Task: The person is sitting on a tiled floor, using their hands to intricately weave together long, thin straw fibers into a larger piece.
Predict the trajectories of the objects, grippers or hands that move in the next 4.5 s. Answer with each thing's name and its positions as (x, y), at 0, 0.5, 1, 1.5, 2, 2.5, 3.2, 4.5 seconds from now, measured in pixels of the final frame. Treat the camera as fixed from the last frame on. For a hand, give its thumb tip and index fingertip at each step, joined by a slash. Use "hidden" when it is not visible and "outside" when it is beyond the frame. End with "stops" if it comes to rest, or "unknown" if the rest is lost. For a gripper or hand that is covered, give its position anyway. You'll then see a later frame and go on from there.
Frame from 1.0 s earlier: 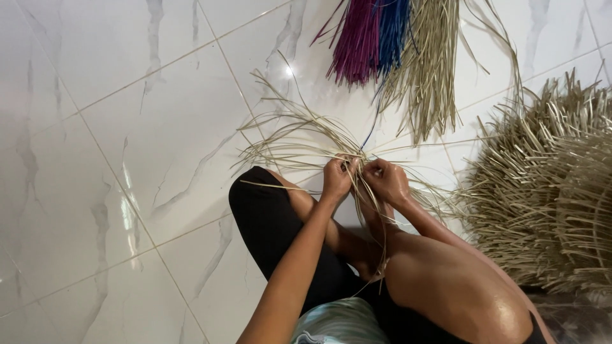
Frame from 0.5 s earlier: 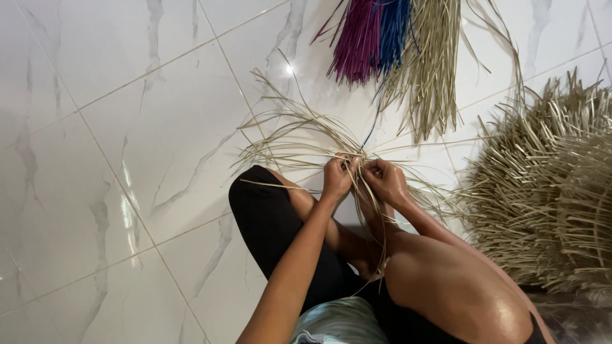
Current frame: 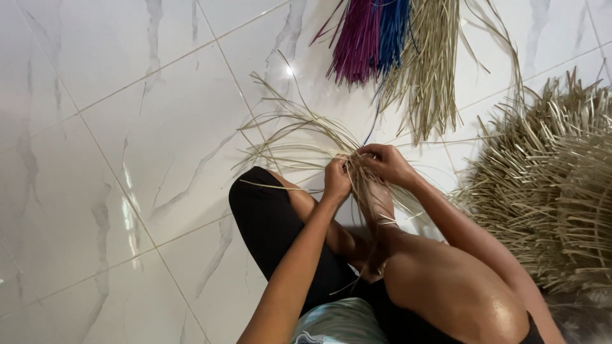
right hand: (364, 161)/(359, 153) (360, 153)/(366, 150) (364, 159)/(366, 157) (365, 173)/(366, 169) (366, 176)/(367, 172) (360, 146)/(359, 145) (363, 156)/(368, 153) (371, 158)/(365, 151)

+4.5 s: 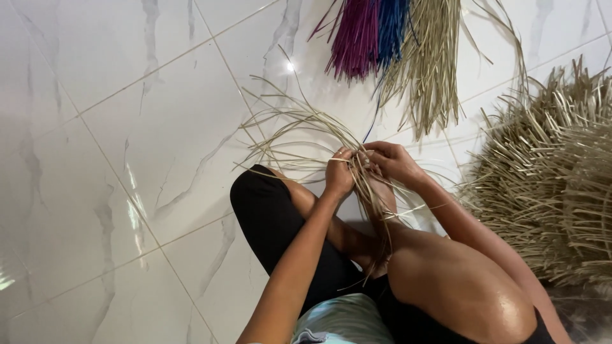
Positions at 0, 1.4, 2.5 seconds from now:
partly woven bunch of straw fibers: (356, 157) (367, 119) (355, 108)
left hand: (363, 158)/(360, 157) (361, 132)/(344, 123) (262, 21)/(271, 47)
right hand: (371, 154)/(365, 147) (368, 135)/(374, 143) (421, 168)/(423, 179)

